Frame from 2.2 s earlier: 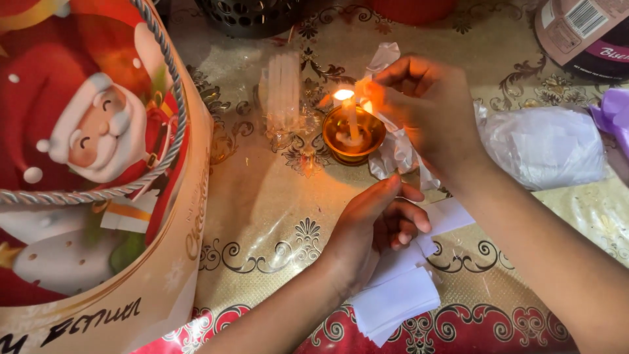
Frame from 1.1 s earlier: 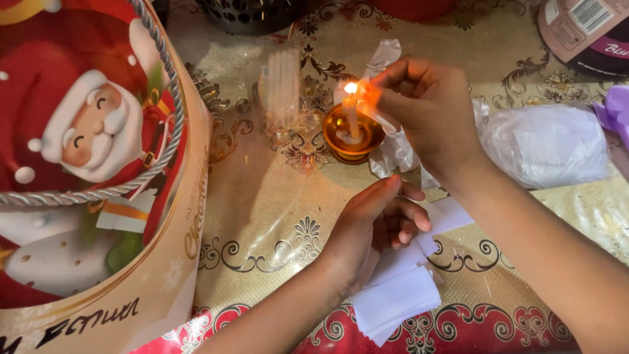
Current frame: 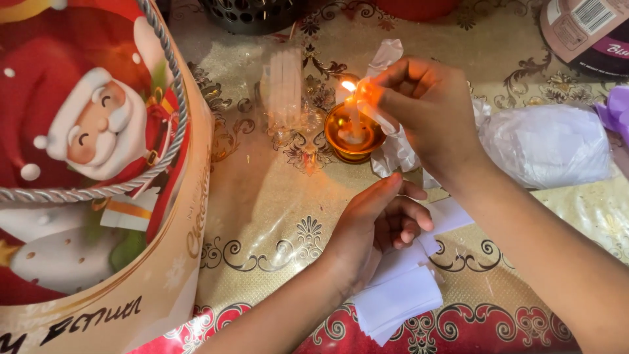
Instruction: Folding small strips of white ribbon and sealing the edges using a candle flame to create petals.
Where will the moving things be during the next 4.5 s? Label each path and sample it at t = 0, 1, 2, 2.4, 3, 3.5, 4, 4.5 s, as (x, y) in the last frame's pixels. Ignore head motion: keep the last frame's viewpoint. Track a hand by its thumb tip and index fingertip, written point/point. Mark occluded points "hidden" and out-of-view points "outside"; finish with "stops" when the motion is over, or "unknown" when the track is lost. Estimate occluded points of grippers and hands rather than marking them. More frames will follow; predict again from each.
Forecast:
white satin ribbon petal: (375, 108) (398, 189) (396, 184) (398, 184) (395, 182) hidden hidden hidden
white satin ribbon strip: hidden hidden hidden hidden hidden (402, 205) (406, 207) (403, 173)
left hand: (398, 174)/(418, 198) (396, 180)/(405, 191) (418, 197)/(405, 171) (414, 209)/(396, 175) (402, 201)/(385, 170) (384, 235)/(379, 224) (375, 218)/(404, 181) (406, 195)/(382, 129)
right hand: (369, 91)/(375, 95) (429, 212)/(423, 193) (429, 209)/(429, 196) (428, 206)/(431, 191) (425, 208)/(425, 192) (493, 136)/(484, 109) (414, 208)/(403, 194) (428, 187)/(428, 182)

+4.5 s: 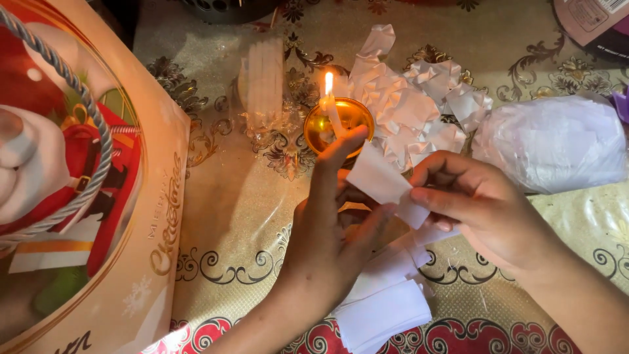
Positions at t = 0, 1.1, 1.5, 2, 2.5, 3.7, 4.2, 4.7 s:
white satin ribbon strip: (387, 184) (386, 168) (380, 170) (383, 166) (383, 165) (396, 197) (379, 183) (380, 170)
left hand: (387, 211)/(361, 137) (398, 211)/(390, 211) (393, 208)/(381, 208) (395, 207)/(381, 208) (394, 211)/(386, 207) (391, 218)/(374, 211) (382, 201)/(350, 223) (382, 203)/(384, 162)
right hand: (416, 197)/(417, 191) (419, 210)/(422, 194) (432, 197)/(414, 172) (413, 215)/(404, 217) (416, 211)/(412, 204) (409, 218)/(432, 193) (405, 220)/(398, 190) (430, 196)/(422, 172)

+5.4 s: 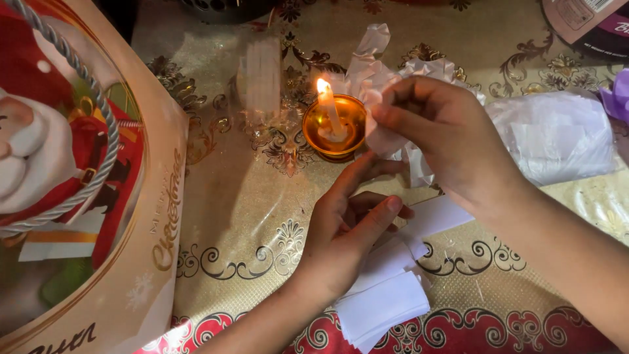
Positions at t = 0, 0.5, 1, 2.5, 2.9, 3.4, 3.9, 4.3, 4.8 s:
white satin ribbon strip: (381, 128) (359, 114) (356, 117) (364, 132) (365, 148) (354, 191) (356, 192) (377, 188) (389, 159)
left hand: (396, 202)/(387, 152) (388, 196)/(378, 143) (387, 196)/(382, 145) (393, 194)/(412, 218) (410, 216)/(396, 167) (389, 197)/(396, 208) (389, 194)/(390, 197) (369, 180)/(368, 170) (370, 184)/(379, 164)
right hand: (374, 110)/(379, 116) (348, 91)/(355, 99) (341, 94)/(346, 102) (347, 104)/(355, 111) (411, 175)/(415, 160) (405, 212)/(401, 198) (402, 212)/(404, 200) (420, 191)/(415, 174) (413, 185)/(398, 166)

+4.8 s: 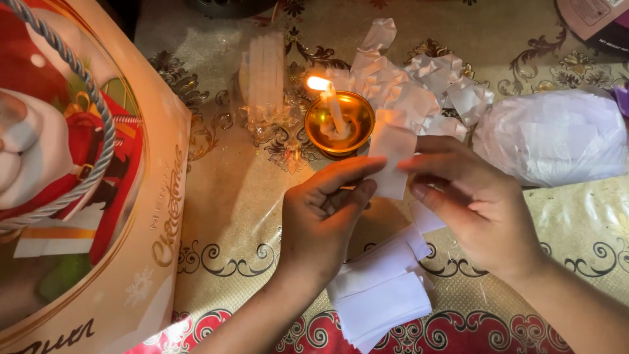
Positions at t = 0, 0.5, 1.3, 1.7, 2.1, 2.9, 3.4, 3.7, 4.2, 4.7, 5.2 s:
white satin ribbon strip: (391, 160) (398, 160) (410, 164) (412, 170) (406, 172) (397, 184) (378, 178) (394, 194) (360, 102) (350, 89) (353, 91)
left hand: (371, 185)/(380, 165) (375, 191)/(389, 166) (384, 198)/(398, 166) (398, 198)/(412, 195) (399, 212)/(396, 175) (400, 213)/(364, 185) (375, 184)/(370, 176) (387, 189)/(385, 210) (380, 180)/(397, 201) stops
right hand: (416, 186)/(400, 168) (409, 193)/(407, 181) (410, 194)/(439, 181) (415, 195)/(452, 177) (407, 205)/(437, 178) (426, 223)/(450, 196) (404, 216)/(401, 195) (399, 209)/(391, 198) (356, 94)/(364, 93) (350, 79)/(354, 79) (348, 81)/(355, 79)

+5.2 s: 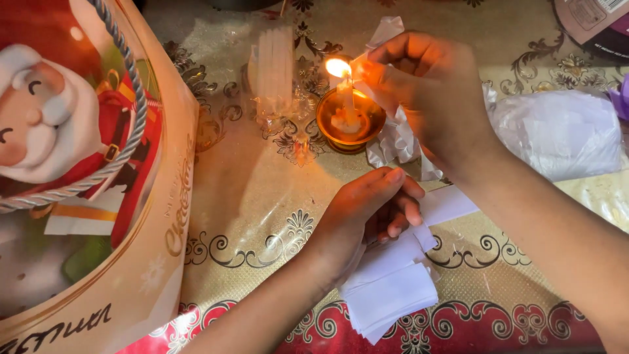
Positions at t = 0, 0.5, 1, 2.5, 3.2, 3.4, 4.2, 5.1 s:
white satin ribbon strip: (371, 84) (372, 90) (371, 95) (401, 198) (398, 184) (399, 179) hidden hidden
white satin ribbon strip: hidden hidden hidden hidden hidden hidden (405, 251) (416, 198)
left hand: (398, 172)/(415, 194) (397, 171)/(415, 195) (399, 172)/(416, 195) (414, 205)/(398, 190) (415, 204)/(388, 181) (408, 208)/(391, 175) (403, 288)/(389, 242) (391, 174)/(380, 146)
right hand: (367, 73)/(374, 71) (363, 75)/(369, 76) (365, 82)/(371, 86) (429, 220)/(434, 210) (430, 209)/(436, 199) (430, 206)/(437, 194) (513, 119)/(505, 89) (437, 182)/(432, 175)

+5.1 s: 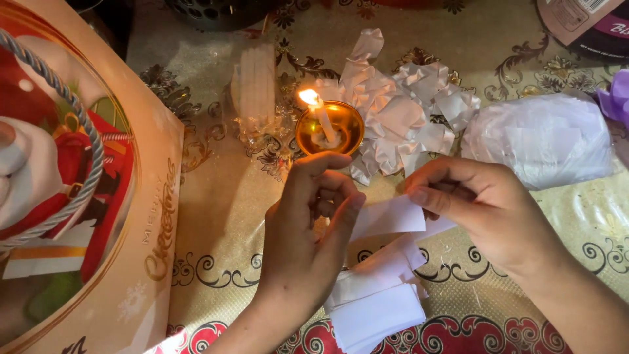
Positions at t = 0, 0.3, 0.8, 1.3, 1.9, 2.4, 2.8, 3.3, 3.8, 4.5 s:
white satin ribbon strip: (389, 216) (405, 162) (369, 161) (365, 178) (380, 168) (376, 167) (375, 174) (381, 174) (381, 164) (399, 172)
left hand: (358, 197)/(347, 168) (383, 216)/(360, 149) (384, 213)/(389, 201) (378, 206)/(363, 205) (370, 220)/(393, 201) (384, 213)/(376, 205) (385, 213)/(371, 207) (389, 217)/(375, 209) (388, 216)/(380, 210) (392, 217)/(383, 199)
right hand: (414, 198)/(409, 190) (459, 161)/(451, 154) (416, 214)/(419, 208) (418, 228)/(412, 209) (421, 202)/(419, 192) (416, 211)/(413, 199) (419, 213)/(410, 201) (403, 227)/(399, 224) (405, 222)/(401, 211) (402, 221)/(434, 189)

